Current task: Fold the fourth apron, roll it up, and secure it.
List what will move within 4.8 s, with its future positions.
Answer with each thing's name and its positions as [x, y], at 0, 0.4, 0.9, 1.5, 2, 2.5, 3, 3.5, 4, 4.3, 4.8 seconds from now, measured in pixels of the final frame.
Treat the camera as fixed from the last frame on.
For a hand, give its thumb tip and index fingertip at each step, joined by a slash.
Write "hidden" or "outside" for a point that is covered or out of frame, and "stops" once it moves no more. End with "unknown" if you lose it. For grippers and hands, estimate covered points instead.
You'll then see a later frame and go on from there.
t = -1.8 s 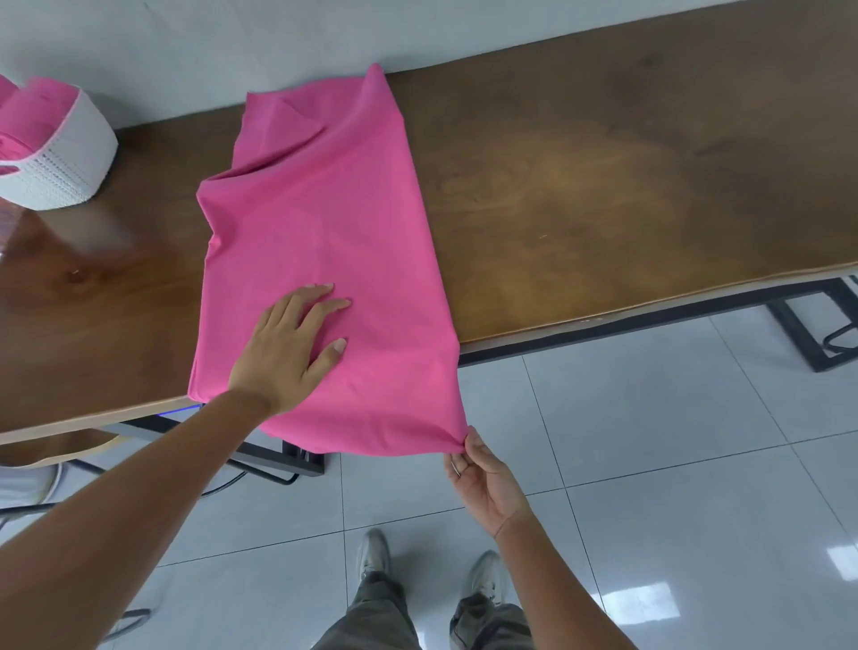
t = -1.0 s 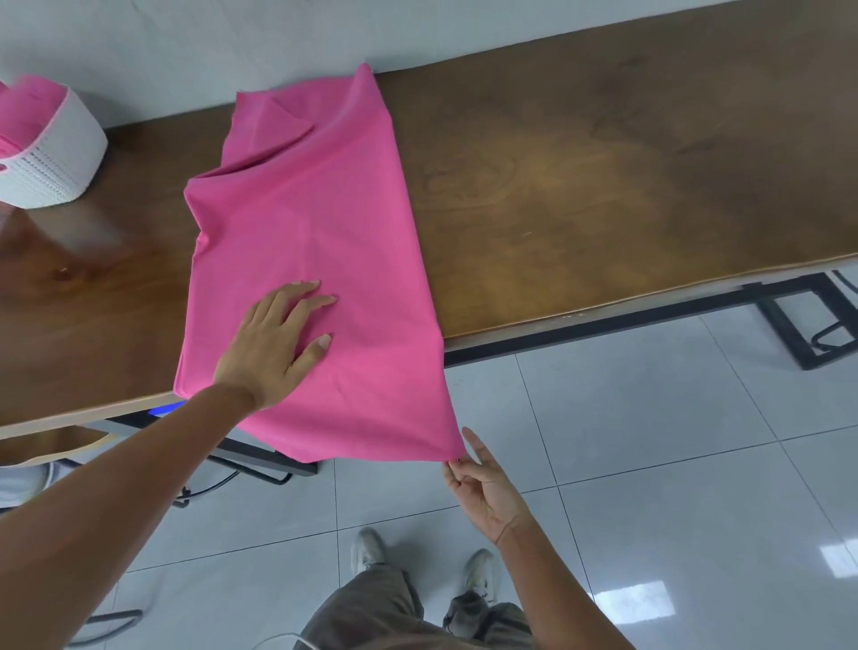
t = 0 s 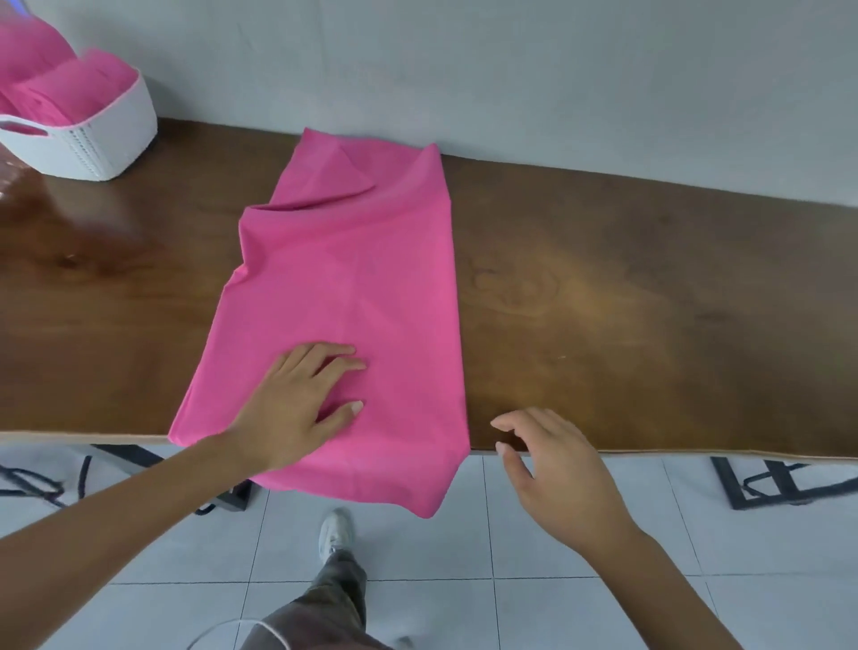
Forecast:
pink apron: [346, 315] [346, 315] [355, 322] [346, 267] [357, 271] [364, 271] [364, 271] [347, 262] [350, 309] [346, 335] [369, 399]
left hand: [360, 402]/[362, 368] [347, 257]/[345, 231] [375, 196]/[358, 199] [349, 167]/[335, 162] [306, 109]/[302, 132] [313, 139]/[287, 135] [315, 124]/[293, 139] [272, 117]/[260, 126] [268, 219]/[262, 215] [265, 270]/[256, 267] [270, 369]/[258, 371]
right hand: [505, 446]/[497, 430] [458, 333]/[453, 324] [419, 253]/[418, 244] [409, 171]/[406, 134] [407, 151]/[411, 158] [425, 163]/[419, 148] [447, 154]/[450, 156] [449, 153]/[450, 153] [458, 260]/[449, 243] [461, 306]/[454, 295] [500, 396]/[490, 388]

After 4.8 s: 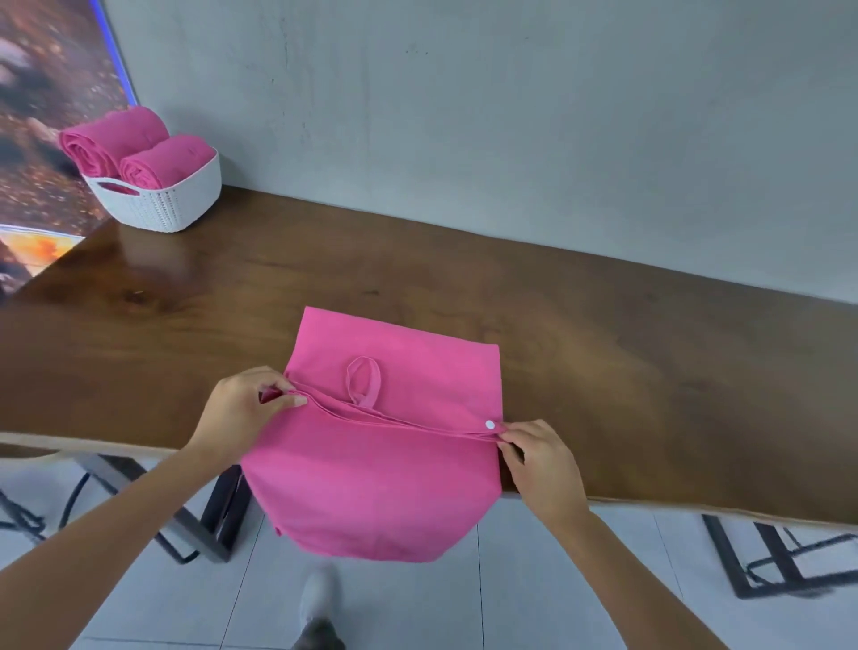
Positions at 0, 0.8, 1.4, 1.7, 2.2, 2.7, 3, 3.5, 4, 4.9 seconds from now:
pink apron: [385, 442] [447, 618] outside [436, 626] [433, 552] [426, 496] [431, 471] [440, 441] [453, 386] [452, 324]
left hand: [303, 406]/[294, 406] [329, 522]/[315, 539] [343, 516]/[319, 525] [338, 520]/[317, 525] [328, 466]/[320, 469] [335, 430]/[324, 440] [347, 379]/[336, 384] [371, 313]/[359, 317] [387, 266]/[374, 272] [400, 216]/[386, 225]
right hand: [506, 448]/[497, 439] [602, 556]/[606, 573] [611, 528]/[619, 545] [598, 514]/[604, 533] [566, 488]/[564, 500] [543, 455]/[546, 463] [531, 405]/[538, 413] [526, 339]/[535, 349] [521, 288]/[533, 303] [518, 237]/[528, 254]

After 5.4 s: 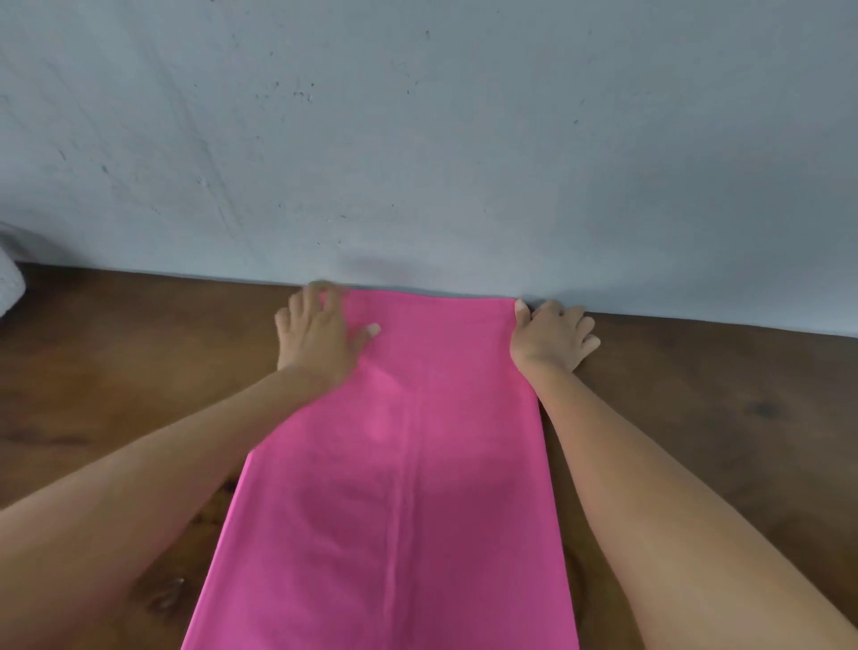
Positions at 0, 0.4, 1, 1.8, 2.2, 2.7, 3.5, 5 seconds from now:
pink apron: [405, 482] [399, 512] [397, 593] [375, 632] [385, 613] outside outside outside
left hand: [371, 322]/[337, 295] [453, 430]/[437, 374] [451, 430]/[436, 377] [469, 439]/[453, 396] [532, 461]/[551, 452] [523, 450]/[517, 448] [323, 386]/[328, 385] outside
right hand: [525, 301]/[544, 321] [519, 349]/[537, 365] [548, 582]/[573, 592] outside outside outside unknown

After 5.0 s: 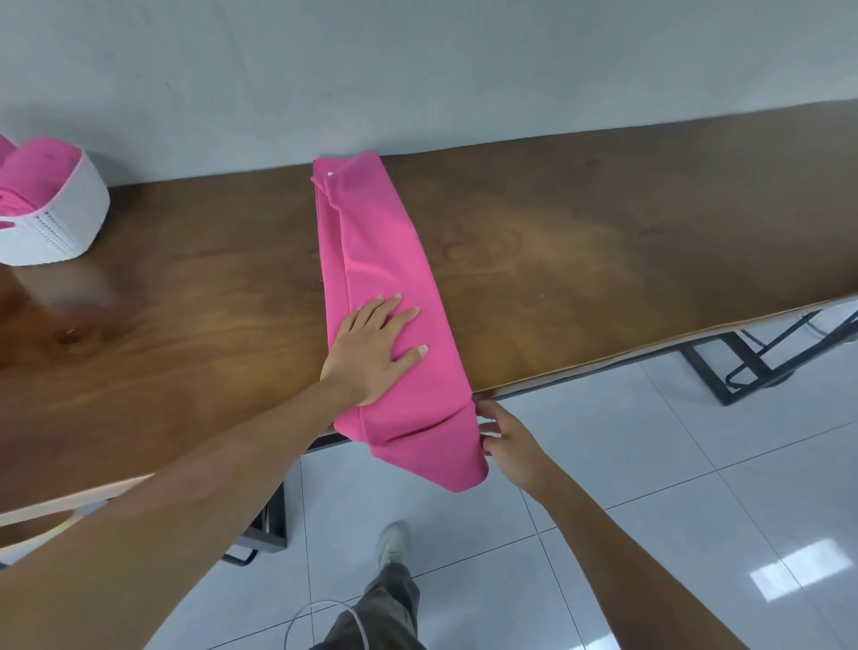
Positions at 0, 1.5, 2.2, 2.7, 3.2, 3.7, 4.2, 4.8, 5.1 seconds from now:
pink apron: [389, 322] [387, 313] [379, 305] [387, 302] [377, 271] [370, 247] [366, 238] [364, 233] [363, 240]
left hand: [422, 344]/[414, 306] [423, 353]/[415, 316] [323, 210]/[317, 214] [319, 176]/[319, 201] [331, 175]/[320, 191] [334, 162]/[330, 159] [317, 161]/[316, 163] [321, 142]/[318, 145] [318, 155]/[311, 152]
right hand: [485, 442]/[461, 406] [487, 398]/[479, 385] [425, 263]/[420, 252] [404, 208]/[399, 199] [375, 158]/[371, 152] [360, 169]/[347, 161] [364, 152]/[369, 150] [369, 145]/[364, 145] [371, 139]/[378, 145]

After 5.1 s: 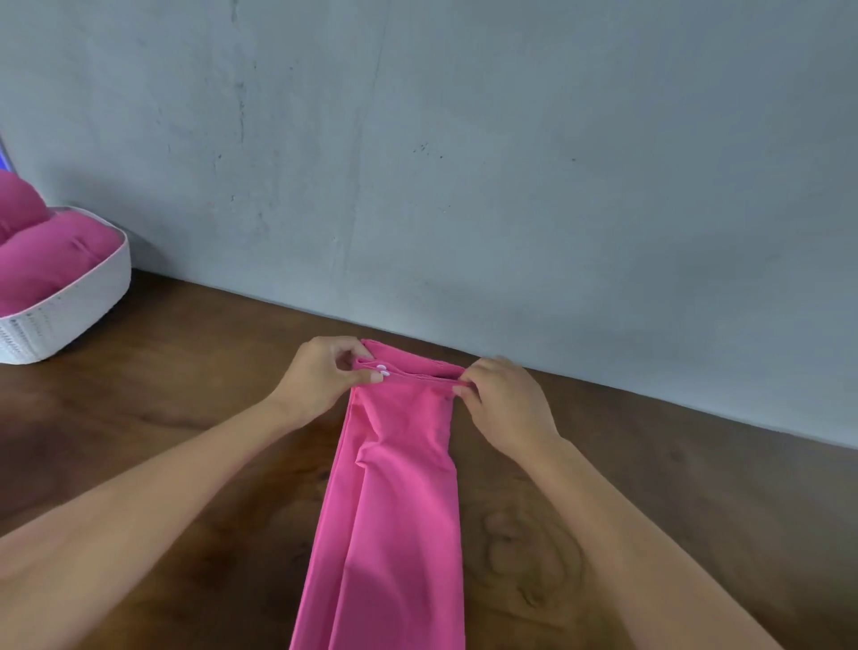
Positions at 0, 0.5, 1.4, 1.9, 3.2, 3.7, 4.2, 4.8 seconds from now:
pink apron: [393, 516] [374, 612] outside outside outside outside outside outside
left hand: [386, 376]/[379, 369] [381, 434]/[346, 440] outside outside outside outside outside [378, 618]/[352, 613]
right hand: [456, 382]/[461, 385] [471, 460]/[473, 470] outside outside outside outside outside [475, 632]/[487, 643]

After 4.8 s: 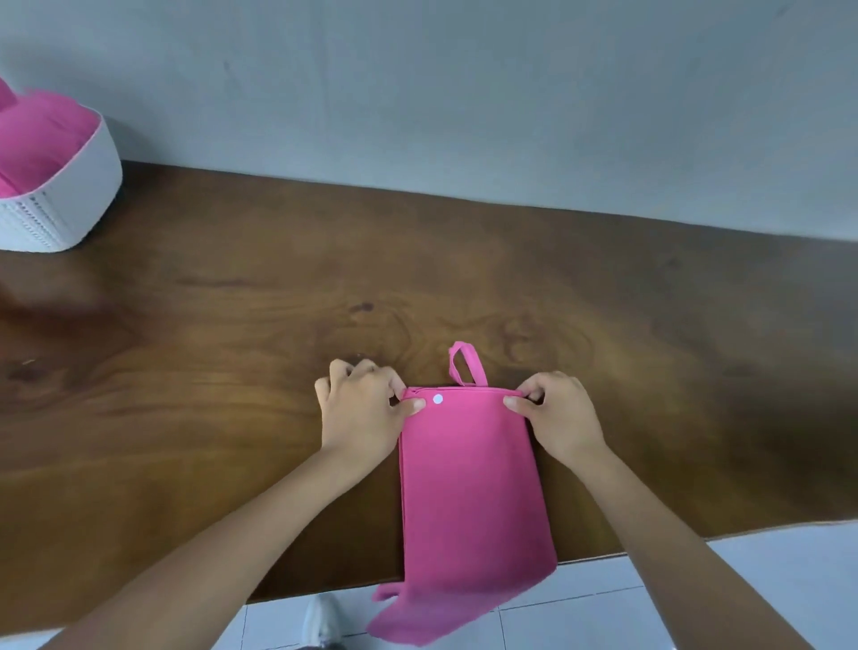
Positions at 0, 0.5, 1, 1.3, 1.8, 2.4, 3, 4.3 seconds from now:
pink apron: [472, 516] [478, 454] [476, 371] [468, 342] [458, 321] [473, 332] [493, 379] [509, 363]
left hand: [425, 392]/[403, 393] [423, 310]/[406, 311] [429, 240]/[413, 242] [428, 214]/[412, 217] [423, 196]/[410, 204] [469, 243]/[448, 212] [500, 304]/[505, 273] [468, 284]/[451, 255]
right hand: [505, 398]/[515, 401] [495, 316]/[503, 317] [491, 243]/[496, 247] [487, 217]/[492, 223] [488, 198]/[494, 208] [503, 260]/[510, 261] [538, 386]/[552, 384] [649, 445]/[661, 459]

